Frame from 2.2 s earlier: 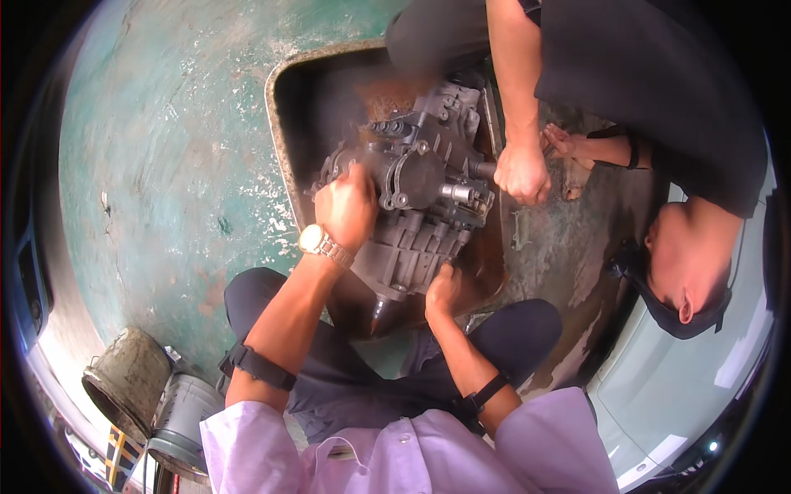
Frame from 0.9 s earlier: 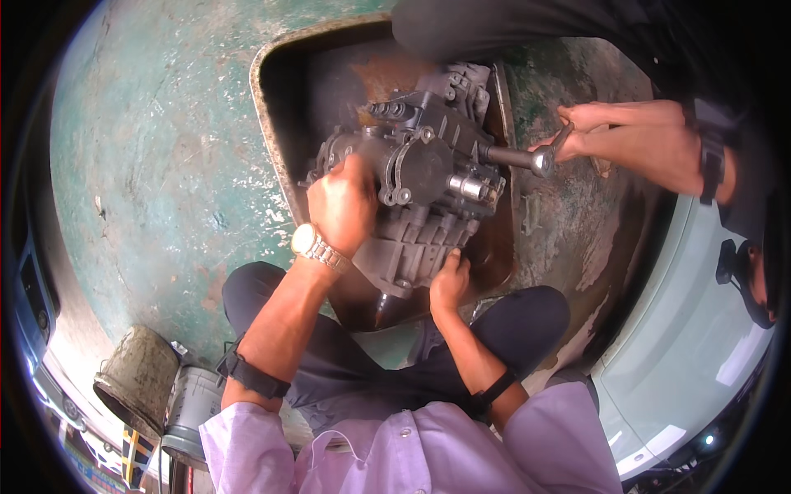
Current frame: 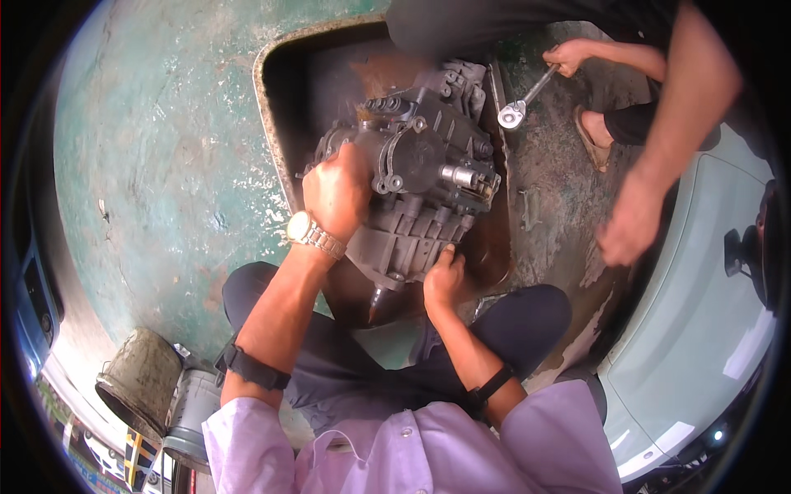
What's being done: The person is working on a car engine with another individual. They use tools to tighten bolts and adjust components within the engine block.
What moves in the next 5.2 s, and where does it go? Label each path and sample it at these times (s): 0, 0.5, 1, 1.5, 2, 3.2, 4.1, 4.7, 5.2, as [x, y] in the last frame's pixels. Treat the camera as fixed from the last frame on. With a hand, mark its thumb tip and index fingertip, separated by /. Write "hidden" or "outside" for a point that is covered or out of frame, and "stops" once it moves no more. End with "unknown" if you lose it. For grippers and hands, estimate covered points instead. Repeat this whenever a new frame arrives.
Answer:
grey metal gearbox housing: [412, 180] [412, 177] [419, 170] [419, 165] [417, 165] [413, 167] stops
left hand: [358, 161]/[354, 164] [355, 151]/[350, 159] [353, 141]/[346, 154] [353, 142]/[346, 154] [356, 141]/[347, 157] stops

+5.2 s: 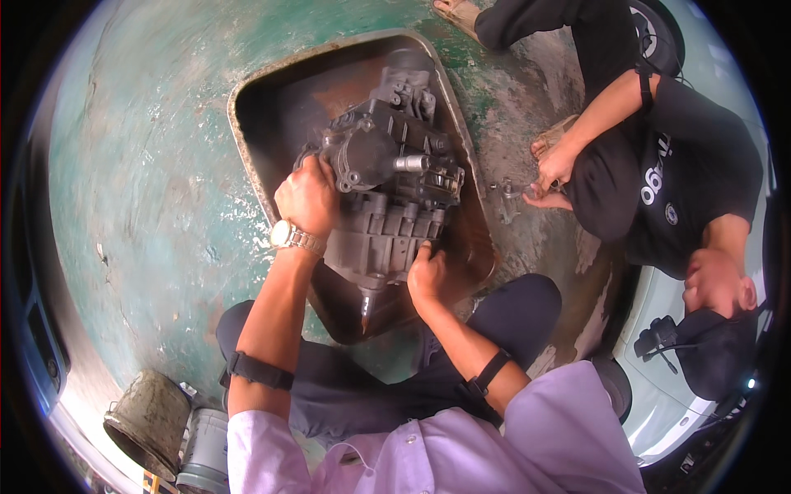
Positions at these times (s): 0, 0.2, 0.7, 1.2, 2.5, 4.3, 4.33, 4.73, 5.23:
grey metal gearbox housing: [386, 180] [386, 180] [384, 174] [378, 178] [382, 177] [364, 195] [365, 195] [374, 200] [373, 202]
left hand: [326, 160]/[318, 173] [323, 162]/[317, 174] [323, 160]/[315, 171] [321, 159]/[312, 173] [304, 144]/[295, 156] [305, 161]/[294, 159] [305, 161]/[294, 159] [303, 183]/[298, 178] [355, 227]/[362, 223]
right hand: [427, 241]/[436, 249] [427, 240]/[434, 248] [424, 239]/[429, 247] [420, 237]/[423, 248] [463, 285]/[468, 269] [425, 261]/[432, 246] [426, 259]/[433, 245] [420, 255]/[424, 243] [413, 255]/[419, 243]

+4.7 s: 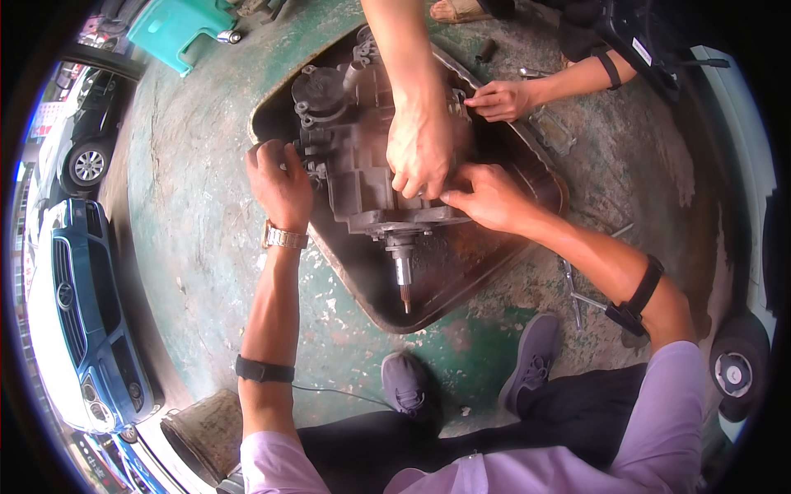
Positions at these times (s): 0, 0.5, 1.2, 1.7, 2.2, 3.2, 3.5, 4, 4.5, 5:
grey metal gearbox housing: [371, 148] [368, 148] [368, 143] [367, 140] [367, 134] [368, 133] [363, 131] [365, 133] [369, 134] [383, 136]
left hand: [291, 147]/[284, 143] [357, 178]/[361, 171] [375, 193]/[374, 178] [382, 185]/[379, 170] [387, 190]/[386, 173] [400, 191]/[388, 175] [407, 193]/[400, 181] [402, 179]/[399, 171] [390, 174]/[388, 164] [381, 173]/[382, 161]
right hand: [447, 195]/[455, 186] [442, 200]/[451, 190] [441, 199]/[448, 188] [446, 199]/[447, 183] [451, 203]/[451, 190] [445, 202]/[450, 191] [441, 196]/[445, 186] [436, 200]/[442, 185] [447, 202]/[450, 186] [442, 222]/[445, 198]

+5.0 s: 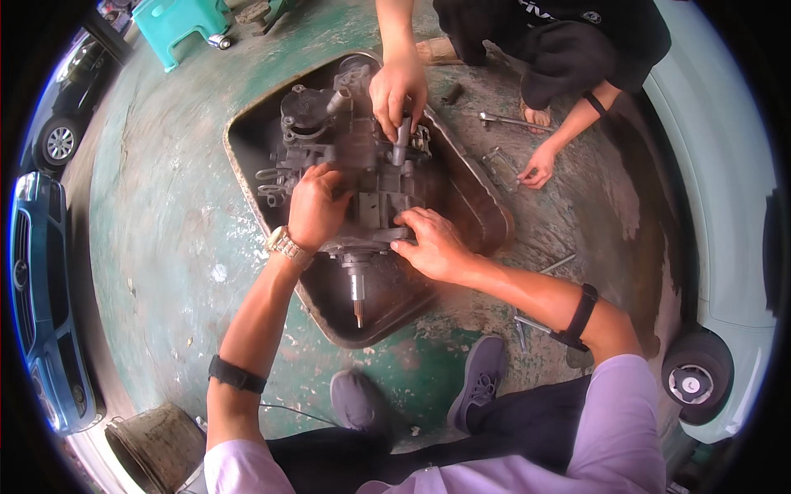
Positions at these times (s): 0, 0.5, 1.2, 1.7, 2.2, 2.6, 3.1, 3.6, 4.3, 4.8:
left hand: [346, 194]/[349, 182] [345, 191]/[347, 182] [338, 192]/[338, 184] [334, 190]/[334, 187] [327, 190]/[328, 187] [327, 191]/[328, 185] [329, 190]/[330, 186] [328, 191]/[329, 184] [340, 197]/[348, 189] [345, 198]/[346, 189]
right hand: [397, 244]/[401, 223] [396, 245]/[403, 224] [409, 232]/[413, 218] [414, 250]/[416, 237] [422, 258]/[425, 247] [416, 262]/[419, 251] [416, 260]/[420, 250] [416, 245]/[420, 236] [382, 208]/[394, 200] [363, 188]/[389, 189]

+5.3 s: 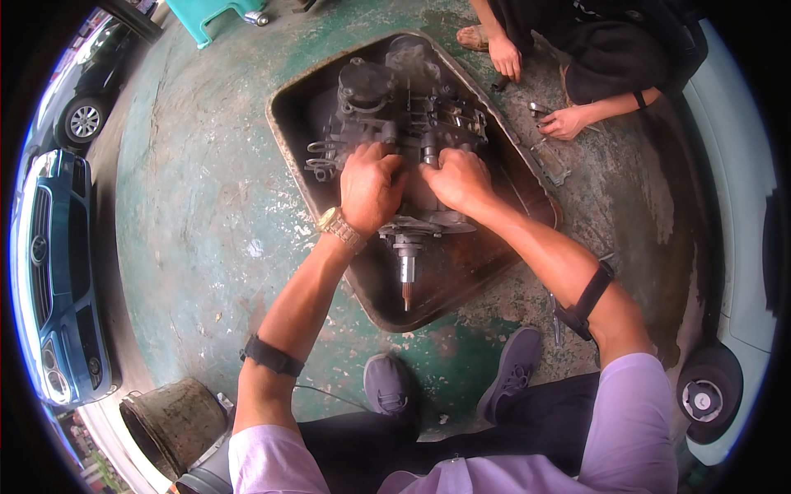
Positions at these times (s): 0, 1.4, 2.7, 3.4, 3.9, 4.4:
grey metal gearbox housing: [398, 136] [416, 137] [420, 137] [410, 132] [403, 142] [400, 139]
chrome ratchet wrench: [550, 115] [550, 115] [548, 111] [580, 152] [546, 189] [489, 190]
left hand: [401, 176]/[401, 167] [411, 171]/[403, 166] [407, 188]/[403, 166] [417, 186]/[407, 169] [412, 182]/[402, 163] [438, 220]/[421, 179]
right hand: [421, 166]/[442, 171] [515, 210]/[520, 195] [552, 128]/[552, 117] [583, 166]/[590, 162] [558, 204]/[556, 192] [502, 203]/[503, 190]

